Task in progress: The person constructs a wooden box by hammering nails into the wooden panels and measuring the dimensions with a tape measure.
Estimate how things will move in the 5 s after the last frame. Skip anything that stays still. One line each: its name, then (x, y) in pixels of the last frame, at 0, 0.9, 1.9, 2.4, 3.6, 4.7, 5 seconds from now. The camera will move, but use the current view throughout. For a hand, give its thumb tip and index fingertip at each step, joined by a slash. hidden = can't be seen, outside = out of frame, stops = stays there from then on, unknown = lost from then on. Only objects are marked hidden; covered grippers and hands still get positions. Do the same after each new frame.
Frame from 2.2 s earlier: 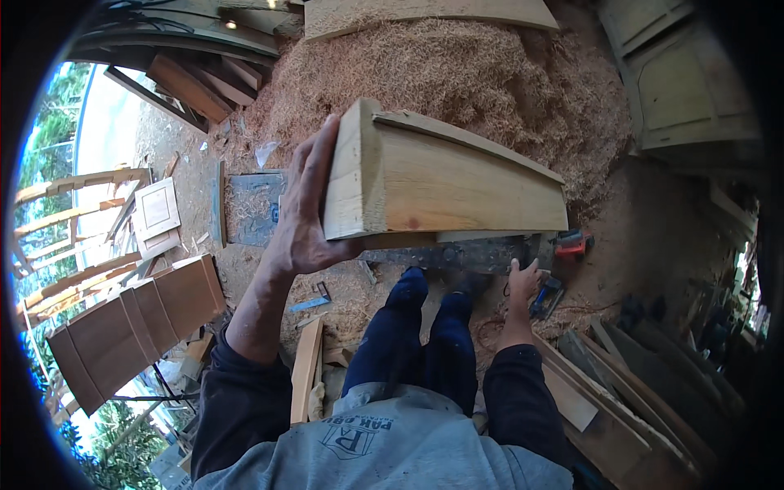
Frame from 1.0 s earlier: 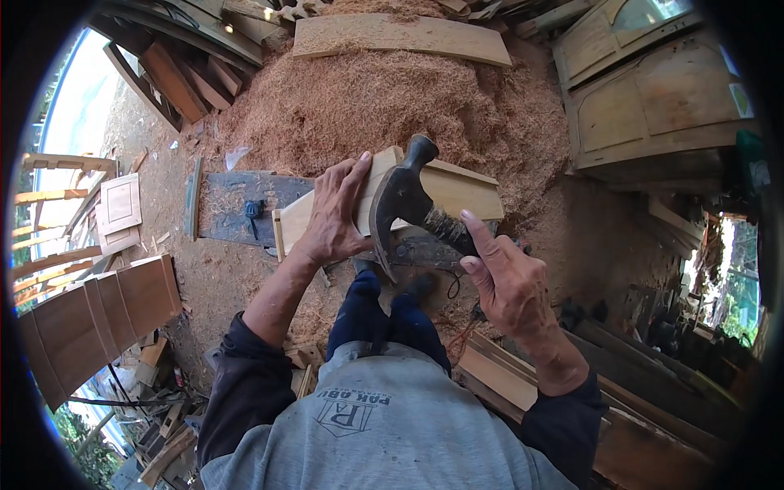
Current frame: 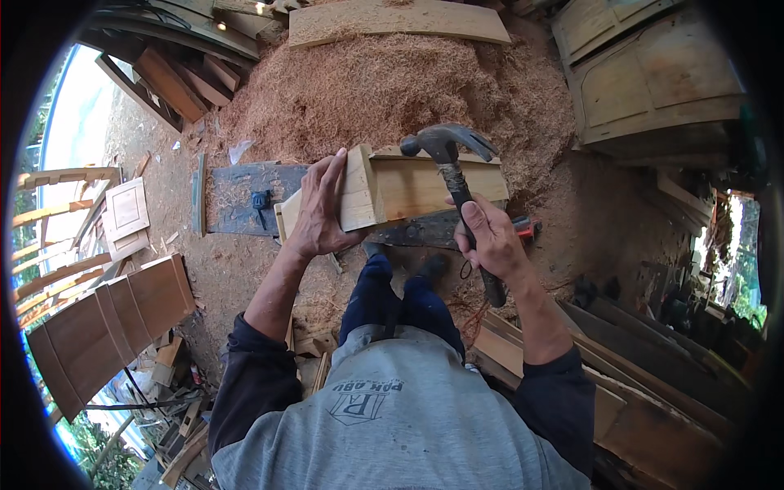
wooden drawer box: (392, 192) (389, 192) (370, 175) (325, 163) (317, 169) (383, 210) (379, 210)
claw hammer: (458, 186) (455, 186) (496, 252) (468, 241) (465, 232) stops
left hand: (369, 229)/(342, 151) (360, 230)/(338, 153) (312, 181)/(289, 118) (256, 172)/(252, 154) (247, 165)/(250, 166) (323, 163)/(316, 164) (278, 195)/(261, 188)
right hand: (488, 199)/(460, 197) (466, 203)/(448, 189) (487, 246)/(488, 244) (463, 245)/(475, 235) (403, 190)/(411, 184) (435, 249)/(445, 245) (437, 248)/(450, 233)

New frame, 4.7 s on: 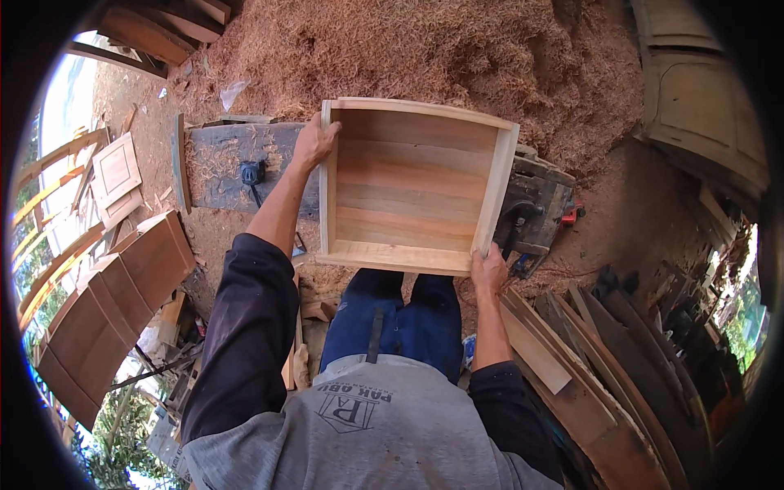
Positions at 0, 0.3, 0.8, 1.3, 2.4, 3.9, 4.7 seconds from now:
tape measure with green blade: (251, 173) (257, 170) (260, 195) (384, 297) (314, 114) (328, 113) (359, 319)
left hand: (334, 125)/(324, 124) (274, 165)/(251, 156) (267, 195)/(263, 188) (374, 280)/(376, 279) (314, 93)/(312, 94) (310, 89)/(302, 90) (377, 300)/(385, 288)
right hand: (476, 250)/(487, 244) (480, 256)/(500, 241) (376, 285)/(378, 266) (381, 305)/(381, 275) (490, 280)/(490, 276) (486, 277)/(487, 273) (399, 273)/(395, 278)

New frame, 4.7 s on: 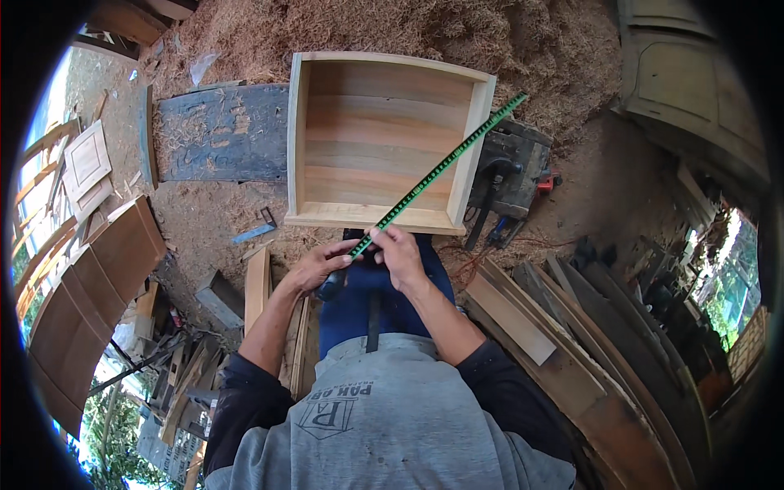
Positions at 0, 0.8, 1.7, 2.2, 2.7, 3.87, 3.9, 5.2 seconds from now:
claw hammer: (491, 189) (491, 189) (506, 211) (516, 147) (519, 138) (491, 193) (490, 193) hidden
tape measure with green blade: (331, 282) (279, 258) (283, 255) (284, 254) (285, 257) (277, 266) (277, 266) (281, 261)
left hand: (350, 260)/(358, 249) (291, 231)/(292, 235) (289, 233)/(294, 228) (289, 232)/(296, 225) (289, 236)/(296, 226) (280, 241)/(287, 235) (280, 241)/(286, 235) (286, 234)/(290, 241)
right hand: (373, 230)/(369, 236) (398, 158)/(396, 161) (512, 181)/(518, 181) (526, 129)/(516, 128) (527, 125)/(517, 126) (493, 166)/(494, 172) (492, 168)/(493, 175) (498, 67)/(495, 62)

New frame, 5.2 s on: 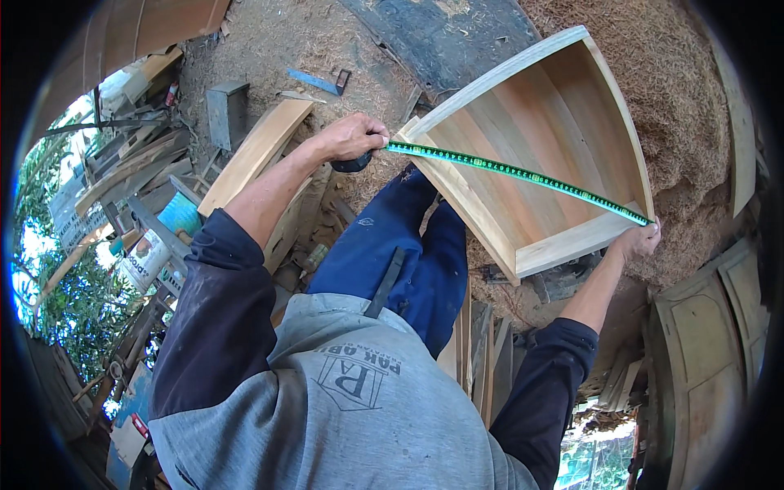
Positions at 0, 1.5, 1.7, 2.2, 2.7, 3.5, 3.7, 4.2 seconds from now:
wooden drawer box: (533, 157) (533, 157) (533, 157) (533, 157) (533, 157) (528, 180) (527, 180) (541, 185)
tape measure with green blade: (352, 158) (406, 254) (481, 282) (487, 324) (494, 324) (491, 304) (490, 303) (494, 312)
left hand: (385, 142)/(379, 148) (447, 237)/(439, 248) (505, 250)/(500, 260) (560, 141)/(557, 156) (564, 137)/(561, 151) (479, 244)/(491, 229) (480, 242)/(492, 230) (497, 215)/(506, 195)
right hand: (656, 228)/(656, 218) (641, 256)/(646, 238) (514, 266)/(527, 226) (495, 298)/(491, 297) (504, 300)/(499, 301) (506, 292)/(504, 288) (506, 292)/(505, 288) (512, 297)/(504, 293)

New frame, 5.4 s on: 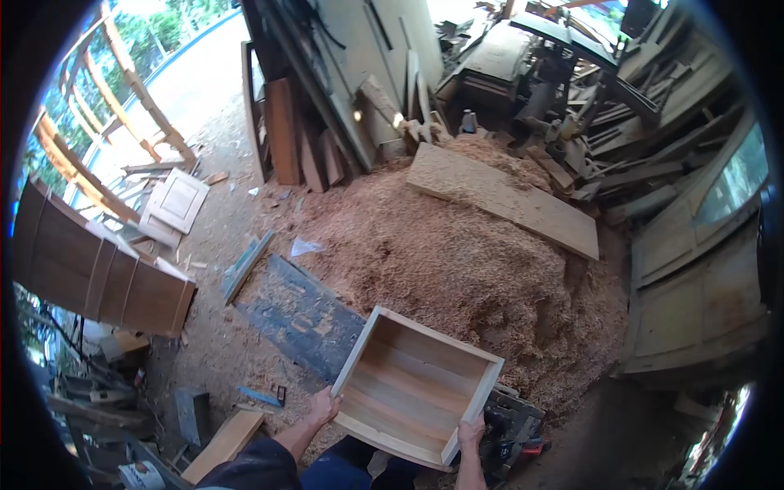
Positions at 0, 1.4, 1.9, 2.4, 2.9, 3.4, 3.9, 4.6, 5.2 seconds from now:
wooden drawer box: (414, 390) (322, 440) (333, 427) (341, 427) (356, 424) (381, 403) (434, 368) (410, 391) (420, 395)
left hand: (345, 398)/(336, 391) (416, 450)/(391, 389) (435, 440)/(407, 381) (440, 432)/(414, 371) (439, 414)/(416, 353) (331, 337)/(300, 312) (382, 349)/(380, 348) (360, 359)/(348, 359) (361, 362)/(347, 360)
right hand: (464, 422)/(477, 407) (468, 461)/(492, 422) (370, 386)/(376, 319) (416, 375)/(412, 327) (456, 458)/(504, 401) (464, 435)/(491, 400) (492, 429)/(531, 391) (460, 433)/(474, 414) (456, 432)/(470, 417)

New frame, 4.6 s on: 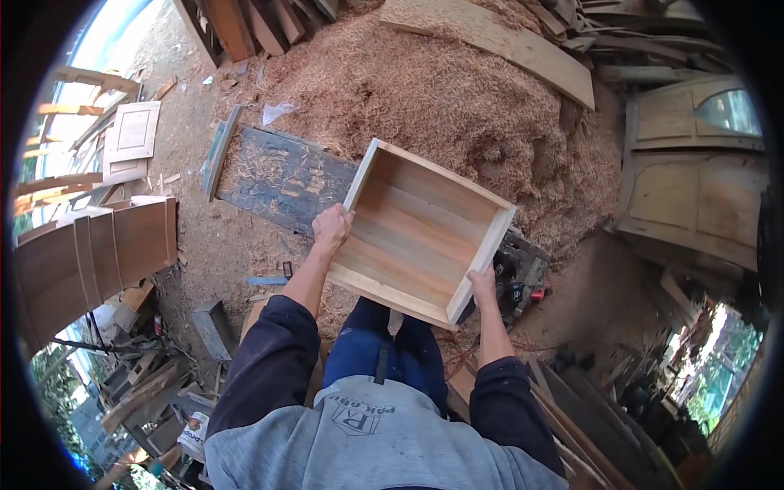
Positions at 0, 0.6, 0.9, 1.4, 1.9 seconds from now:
wooden drawer box: (416, 235) (422, 238) (415, 236) (414, 246) (405, 256)
tape measure with green blade: (519, 292) (519, 292) (505, 270) (508, 303) (458, 379)
left hand: (355, 212)/(342, 215) (356, 215)/(341, 217) (345, 222)/(327, 213) (369, 289)/(357, 277) (455, 343)/(457, 338)
right hand: (471, 274)/(481, 252) (466, 272)/(476, 254) (493, 278)/(509, 268) (502, 301)/(510, 292) (452, 365)/(453, 343)

